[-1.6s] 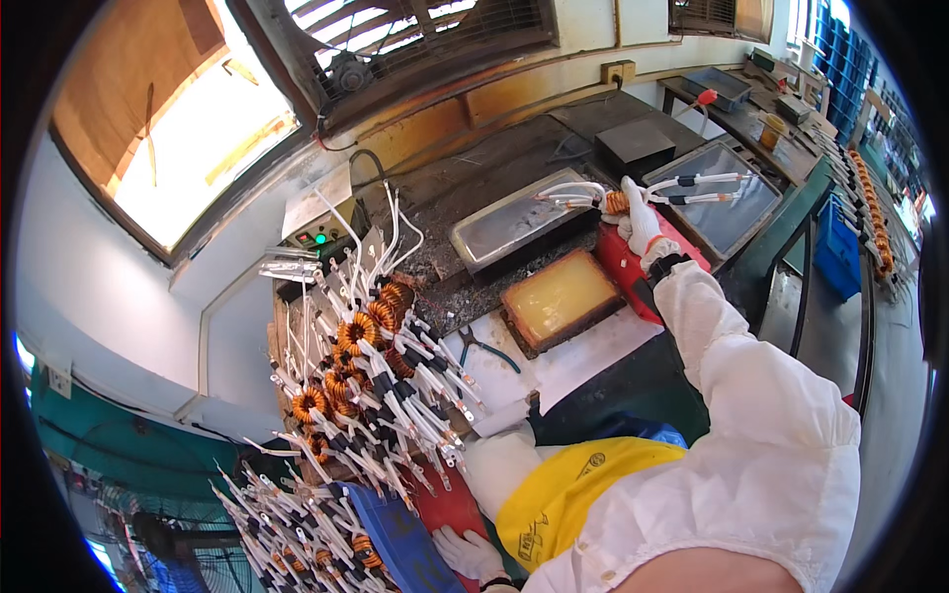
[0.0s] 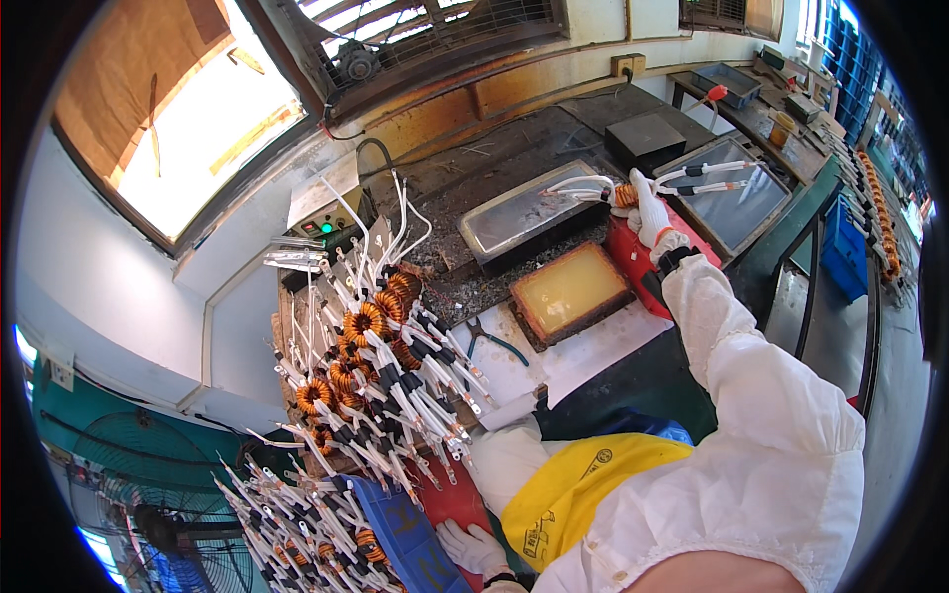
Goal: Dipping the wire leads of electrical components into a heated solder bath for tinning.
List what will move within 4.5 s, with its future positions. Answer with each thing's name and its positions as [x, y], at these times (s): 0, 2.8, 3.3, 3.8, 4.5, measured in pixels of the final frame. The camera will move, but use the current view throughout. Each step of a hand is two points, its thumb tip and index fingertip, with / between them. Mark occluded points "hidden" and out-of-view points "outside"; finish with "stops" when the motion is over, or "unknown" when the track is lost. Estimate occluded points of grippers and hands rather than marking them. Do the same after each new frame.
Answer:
copper toroidal coil with white leads: [624, 194] [622, 215] [620, 200] stops
right hand: [637, 171]/[625, 192] [637, 199]/[632, 215] [627, 177]/[620, 188] [631, 175]/[625, 186] [632, 180]/[628, 188]

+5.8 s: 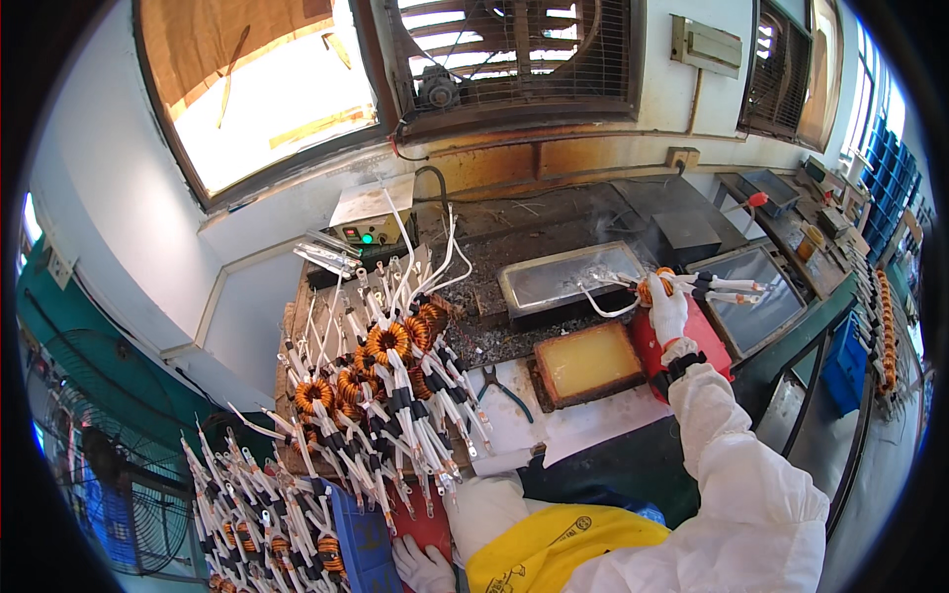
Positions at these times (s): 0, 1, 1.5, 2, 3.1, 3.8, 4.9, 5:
copper toroidal coil with white leads: [652, 288] [653, 288] [653, 287] [654, 282] [661, 287] [540, 338] [514, 400] [515, 400]
right hand: [654, 275]/[656, 282] [650, 277]/[654, 281] [648, 277]/[654, 282] [651, 274]/[657, 279] [681, 269]/[655, 278] [557, 328]/[527, 322] [529, 392]/[515, 415] [532, 392]/[518, 417]

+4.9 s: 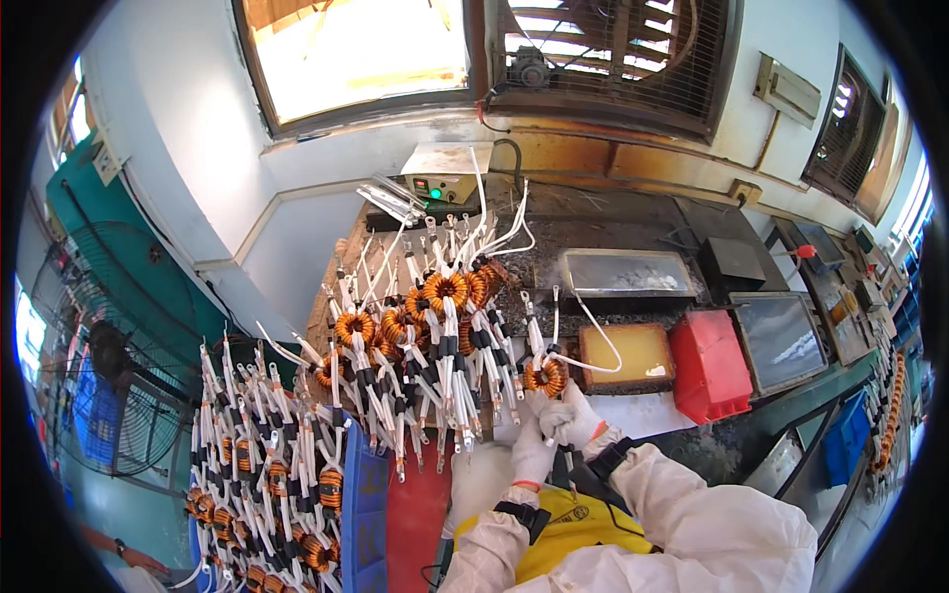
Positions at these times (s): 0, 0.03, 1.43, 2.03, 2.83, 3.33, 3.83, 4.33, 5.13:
copper toroidal coil with white leads: [544, 378] [546, 378] [538, 377] [533, 386] [542, 382] [538, 382] [562, 333] [430, 295] [403, 293]
left hand: [553, 424]/[543, 419] [555, 424]/[545, 418] [541, 404]/[526, 388] [543, 389]/[512, 380] [555, 387]/[523, 374] [534, 393]/[513, 376] [562, 423]/[545, 420] [437, 408]/[434, 401] [422, 394]/[411, 385]
right hand: [560, 374]/[543, 392] [563, 374]/[546, 394] [535, 383]/[556, 380] [561, 411]/[566, 383] [541, 276]/[549, 274] [532, 391]/[553, 380] [560, 331]/[567, 332] [434, 288]/[447, 289] [438, 314]/[441, 286]

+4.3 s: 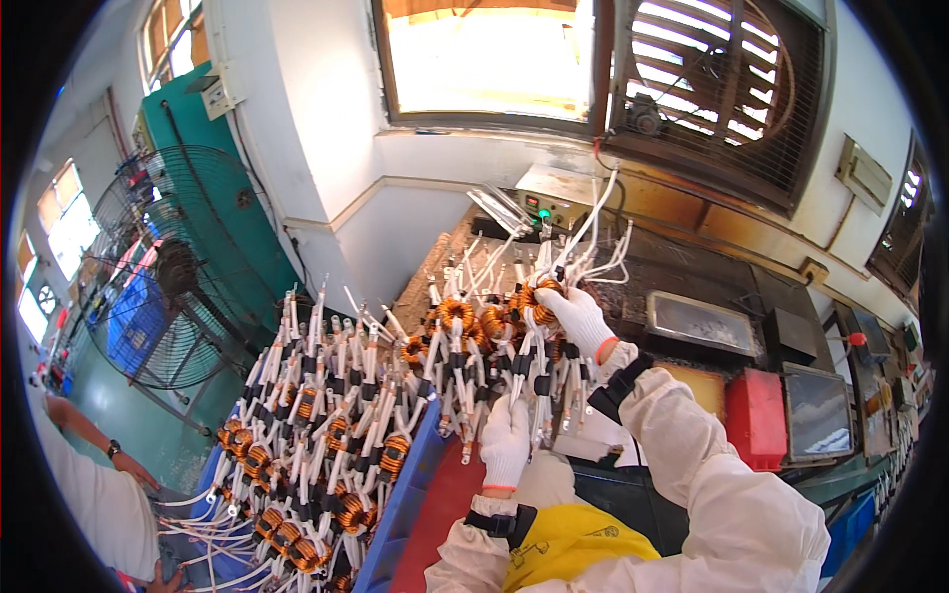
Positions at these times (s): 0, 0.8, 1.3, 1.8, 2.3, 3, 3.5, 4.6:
copper toroidal coil with white leads: [540, 299] [512, 292] [509, 296] [494, 282] [474, 271] stops
copper toroidal coil with white leads: [268, 523] [268, 523] [268, 523] [268, 523] [268, 523] [268, 523] [268, 523] [251, 513]
pile of copper coils with white leads: [504, 334] [503, 335] [503, 336] [499, 327] [493, 315] [497, 316] stops
left hand: [519, 402]/[515, 396] [500, 391]/[491, 379] [495, 369]/[480, 351] [483, 356]/[468, 336] [470, 338]/[460, 323] [463, 333]/[455, 321] [477, 342]/[467, 324] [283, 508]/[264, 484]
right hand: [542, 295]/[549, 300] [539, 319]/[548, 295] [514, 386]/[521, 343] [496, 361]/[506, 325] [490, 334]/[490, 302] [521, 387]/[528, 345] [556, 470]/[561, 436] [492, 552]/[483, 551]

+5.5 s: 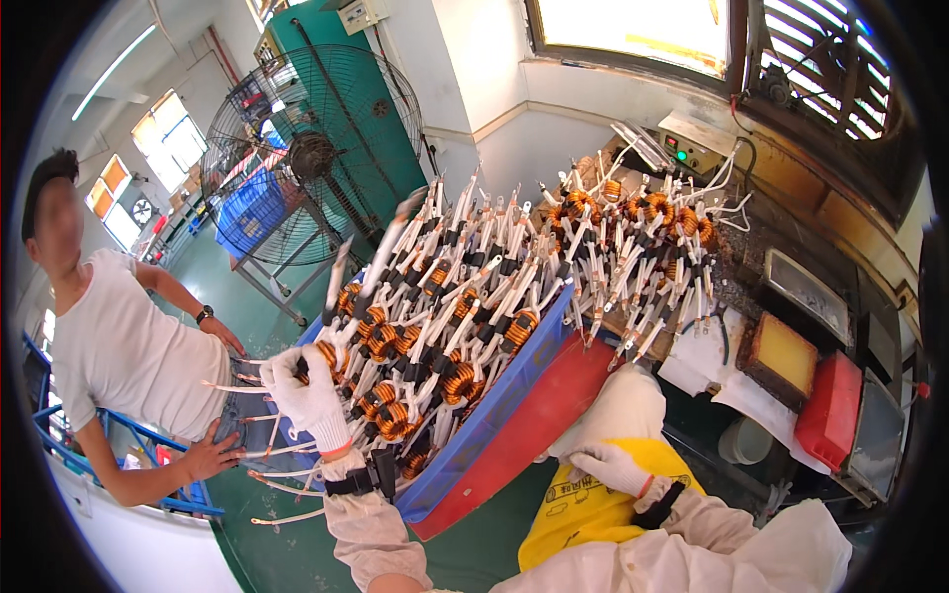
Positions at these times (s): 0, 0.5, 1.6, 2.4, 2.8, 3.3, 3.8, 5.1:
copper toroidal coil with white leads: [319, 365] [579, 422] [654, 429] [751, 436] [751, 443] [755, 442] [764, 445] [738, 471]
left hand: [309, 350]/[307, 357] [599, 406]/[595, 406] [680, 421]/[677, 417] [646, 420]/[651, 400] [698, 433]/[698, 424] [714, 425]/[718, 410] [671, 391]/[675, 391] [644, 363]/[659, 381]
right hand: [575, 460]/[567, 460] [706, 400]/[688, 375] [651, 482]/[660, 436] [756, 460]/[731, 417] [733, 460]/[733, 432] [747, 462]/[739, 434] [769, 470]/[742, 427] [708, 496]/[728, 458]

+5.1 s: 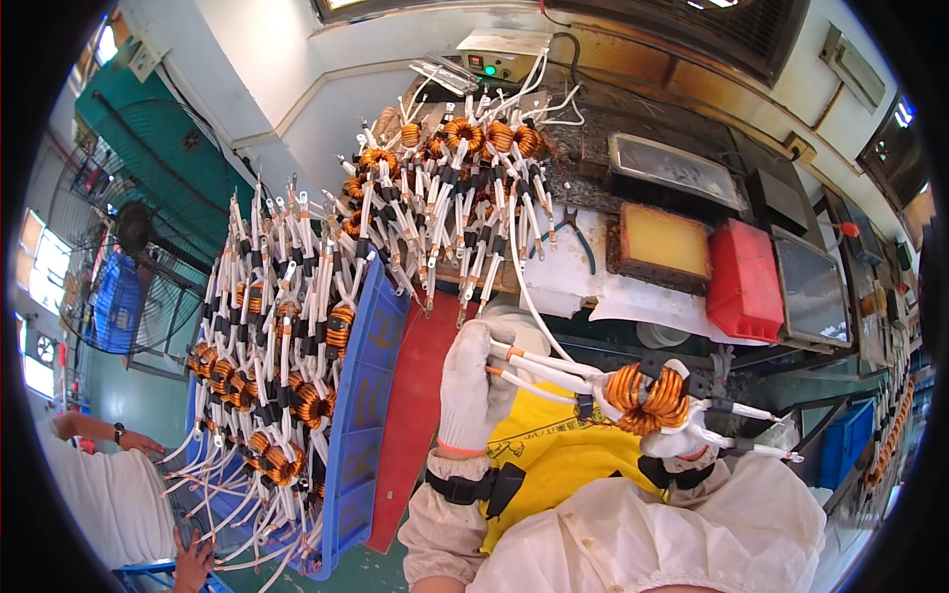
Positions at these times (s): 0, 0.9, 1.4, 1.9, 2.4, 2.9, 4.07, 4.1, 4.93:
copper toroidal coil with white leads: [647, 397] [692, 349] [663, 341] [655, 355] [672, 353] [674, 350] [694, 346] [694, 345] [698, 329]
left hand: [474, 325]/[503, 337] [460, 313]/[480, 313] [611, 372]/[624, 374] [606, 383]/[619, 384] [518, 327]/[532, 308] [559, 337]/[550, 320] [530, 303]/[553, 320] [529, 304]/[555, 322] [611, 351]/[630, 363]
right hand: [626, 426]/[633, 381] [722, 362]/[675, 329] [661, 364]/[650, 340] [641, 374]/[639, 364] [696, 369]/[660, 330] [687, 369]/[661, 336] [705, 364]/[677, 339] [707, 362]/[679, 338] [698, 344]/[691, 343]

